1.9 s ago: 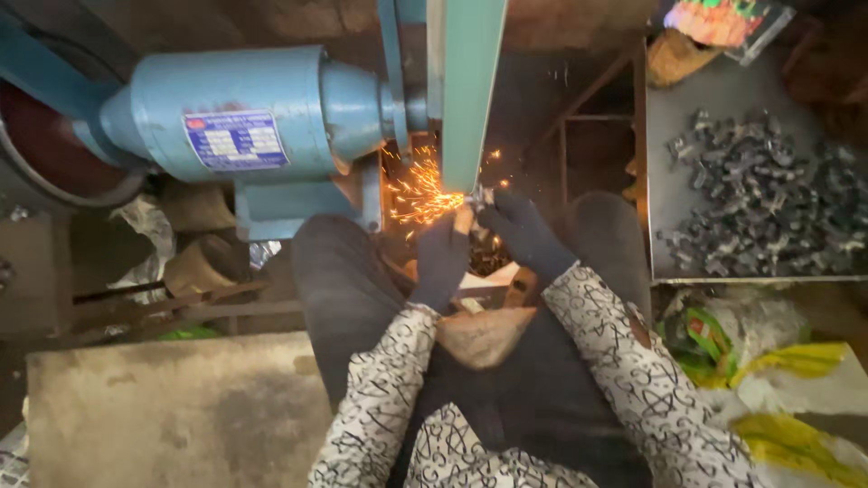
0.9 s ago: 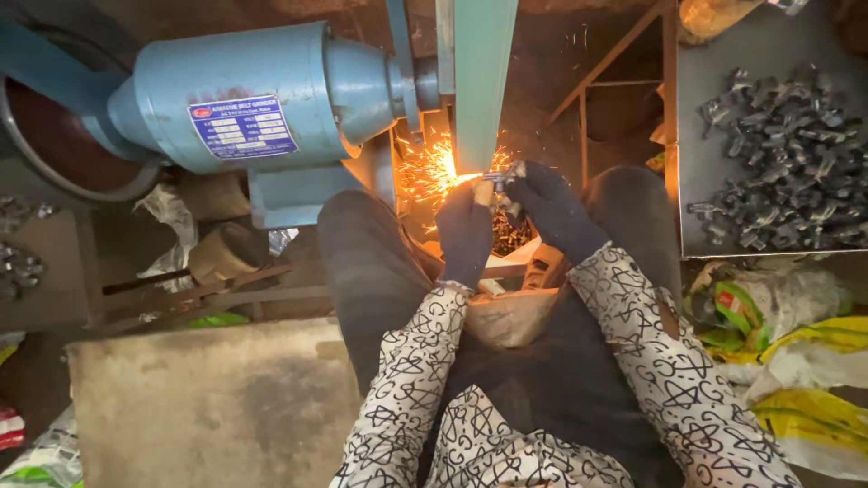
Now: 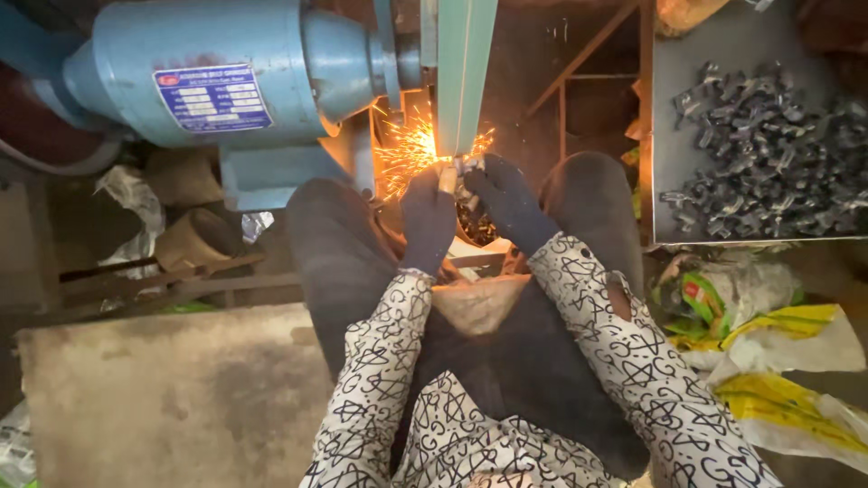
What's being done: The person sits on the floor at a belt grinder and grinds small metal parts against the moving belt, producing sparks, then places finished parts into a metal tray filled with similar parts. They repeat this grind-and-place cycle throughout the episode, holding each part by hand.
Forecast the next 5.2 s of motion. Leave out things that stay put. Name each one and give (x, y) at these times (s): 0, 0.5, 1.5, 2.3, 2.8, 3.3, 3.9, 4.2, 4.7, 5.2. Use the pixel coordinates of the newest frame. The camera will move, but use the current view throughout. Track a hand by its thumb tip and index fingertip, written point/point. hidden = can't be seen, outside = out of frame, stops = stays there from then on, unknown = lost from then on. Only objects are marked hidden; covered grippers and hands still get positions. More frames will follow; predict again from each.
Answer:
small metal part: (461, 164) (478, 184) hidden hidden hidden hidden hidden hidden hidden hidden
small metal part: hidden hidden (458, 178) (467, 163) (464, 175) (462, 164) (471, 185) (458, 161) (473, 158) hidden
left hand: (451, 172)/(447, 182) (471, 208)/(471, 198) (445, 179)/(453, 170) (459, 178)/(459, 178) (456, 182)/(462, 171) (451, 172)/(456, 169) (459, 184)/(460, 168) (448, 173)/(444, 170) (456, 170)/(453, 161) (502, 233)/(490, 219)
right hand: (474, 176)/(469, 176) (567, 140)/(569, 131) (461, 195)/(450, 199) (472, 179)/(460, 174) (477, 185)/(475, 191) (473, 167)/(479, 172) (488, 207)/(476, 189) (471, 172)/(465, 173) (484, 162)/(477, 162) (680, 65)/(693, 56)

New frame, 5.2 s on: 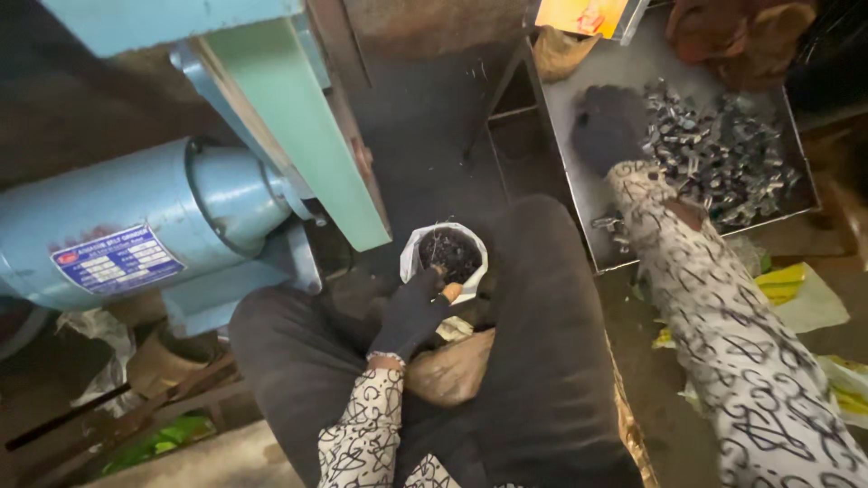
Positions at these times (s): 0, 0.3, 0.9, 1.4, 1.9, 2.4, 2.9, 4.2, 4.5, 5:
small metal part: hidden (432, 240) (391, 235) (398, 240) (405, 233) (395, 231) (419, 238) hidden hidden hidden
left hand: (456, 288)/(443, 275) (401, 246)/(425, 237) (386, 248)/(392, 237) (395, 257)/(398, 250) (399, 252)/(403, 244) (384, 244)/(390, 240) (406, 246)/(409, 240) (447, 295)/(436, 276) (451, 270)/(450, 257) (390, 255)/(412, 250)
right hand: (572, 99)/(581, 89) (453, 216)/(444, 210) (402, 252)/(395, 252) (408, 255)/(403, 250) (417, 251)/(407, 246) (404, 236)/(406, 235) (430, 248)/(420, 230) (592, 222)/(591, 201) (541, 154)/(545, 148) (409, 284)/(412, 293)

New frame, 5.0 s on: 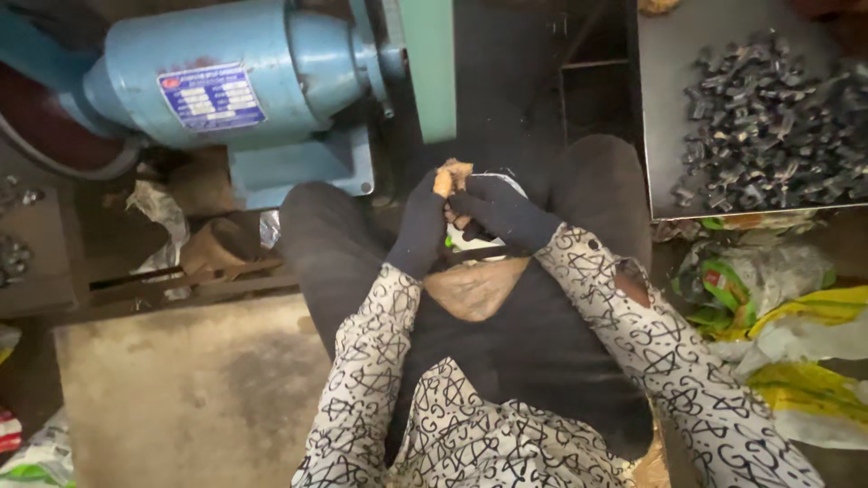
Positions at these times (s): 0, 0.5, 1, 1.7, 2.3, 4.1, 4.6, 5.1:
small metal part: (454, 188) (451, 157) (465, 153) (454, 160) (478, 153) hidden hidden hidden
left hand: (443, 172)/(464, 174) (444, 165)/(446, 159) (452, 172)/(454, 168) (444, 167)/(454, 160) (467, 164)/(466, 158) (174, 256)/(182, 258) (443, 169)/(456, 163) (444, 168)/(449, 157)
right hand: (457, 201)/(457, 212) (455, 170)/(457, 180) (465, 165)/(456, 166) (468, 167)/(461, 172) (487, 160)/(481, 155) (581, 141)/(579, 107) (479, 178)/(474, 170) (457, 174)/(453, 180)

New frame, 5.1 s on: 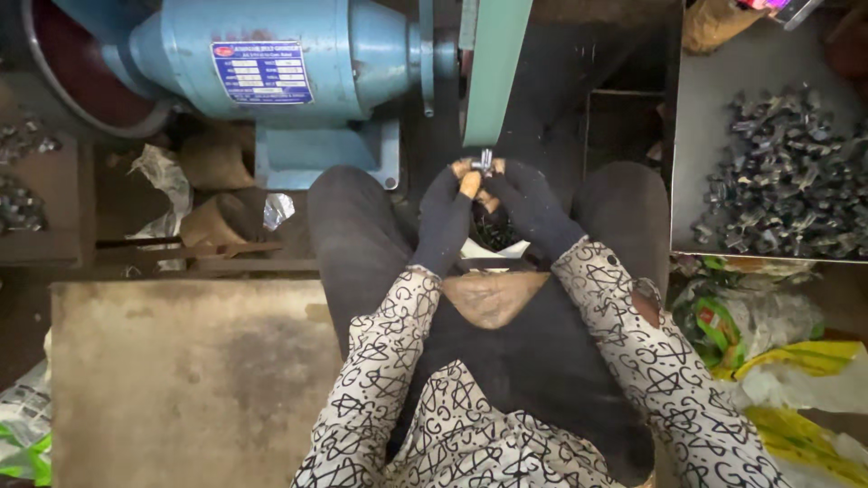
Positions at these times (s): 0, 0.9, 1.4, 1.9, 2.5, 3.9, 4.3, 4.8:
small metal part: (483, 164) (496, 164) (487, 180) (497, 160) (480, 175) (488, 179) (496, 186) (485, 159)
left hand: (474, 174)/(479, 164) (482, 178)/(486, 171) (480, 189)/(477, 169) (488, 174)/(491, 185) (475, 179)/(484, 173) (458, 166)/(484, 174) (480, 180)/(484, 169) (470, 167)/(470, 164)
right hand: (488, 181)/(481, 187) (496, 177)/(490, 180) (498, 190)/(486, 175) (498, 166)/(488, 170) (495, 187)/(487, 185) (510, 188)/(502, 165) (508, 190)/(500, 169) (492, 166)/(490, 169)

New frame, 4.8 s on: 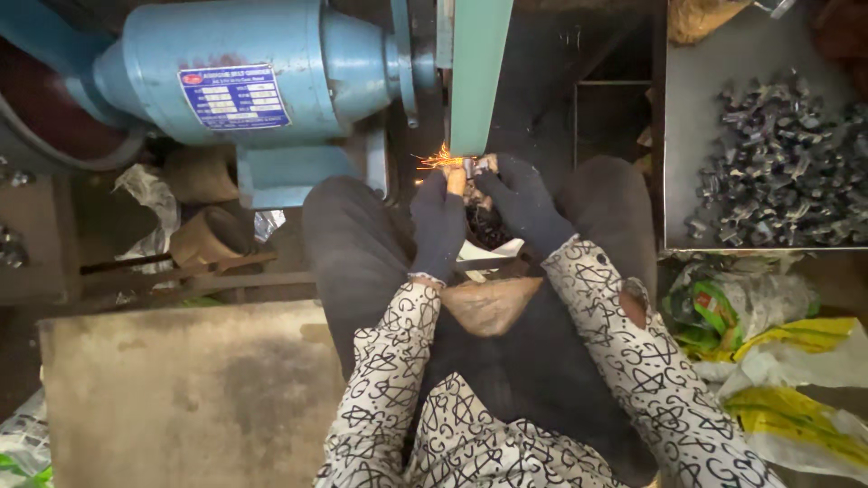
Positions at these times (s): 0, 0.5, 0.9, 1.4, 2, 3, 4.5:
small metal part: hidden hidden hidden hidden (466, 202) (478, 173) (486, 185)
left hand: (458, 174)/(458, 170) (465, 179)/(464, 166) (497, 226)/(484, 211) (506, 212)/(509, 198) (458, 179)/(472, 172) (470, 186)/(472, 179) (474, 183)/(477, 174)
right hand: (481, 173)/(479, 175) (490, 166)/(488, 165) (697, 195)/(723, 191) (701, 172)/(720, 164) (483, 204)/(483, 204) (485, 185)/(475, 179) (501, 195)/(499, 176)

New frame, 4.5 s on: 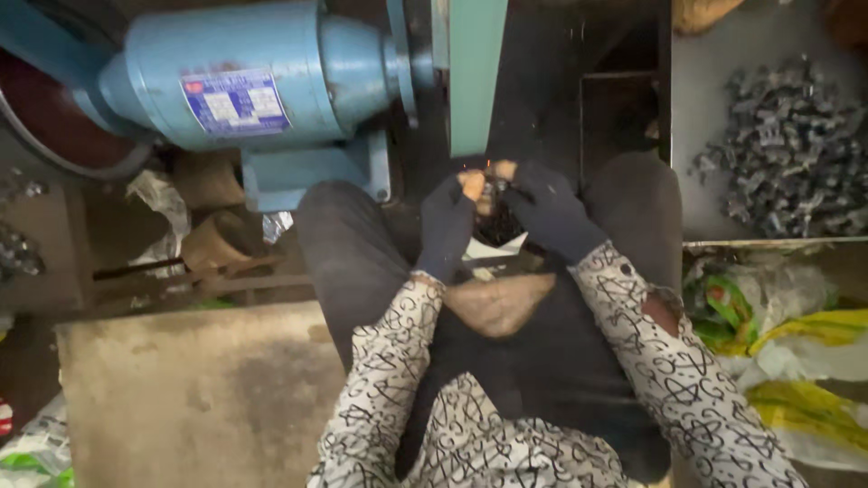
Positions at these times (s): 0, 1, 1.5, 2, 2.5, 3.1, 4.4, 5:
small metal part: (490, 183) (488, 161) hidden hidden hidden hidden hidden hidden
small metal part: hidden hidden hidden (477, 204) (474, 168) (487, 164) (494, 164) (408, 191)
left hand: (478, 182)/(481, 173) (470, 182)/(470, 173) (506, 228)/(499, 212) (454, 181)/(462, 170) (464, 178)/(464, 174) (479, 178)/(482, 182) (484, 173)/(487, 174) (398, 179)/(401, 197)
right hand: (504, 193)/(502, 174) (501, 172)/(498, 161) (686, 148)/(712, 138) (480, 229)/(482, 215) (475, 185)/(471, 192) (491, 173)/(479, 173) (510, 172)/(502, 174) (536, 193)/(533, 187)

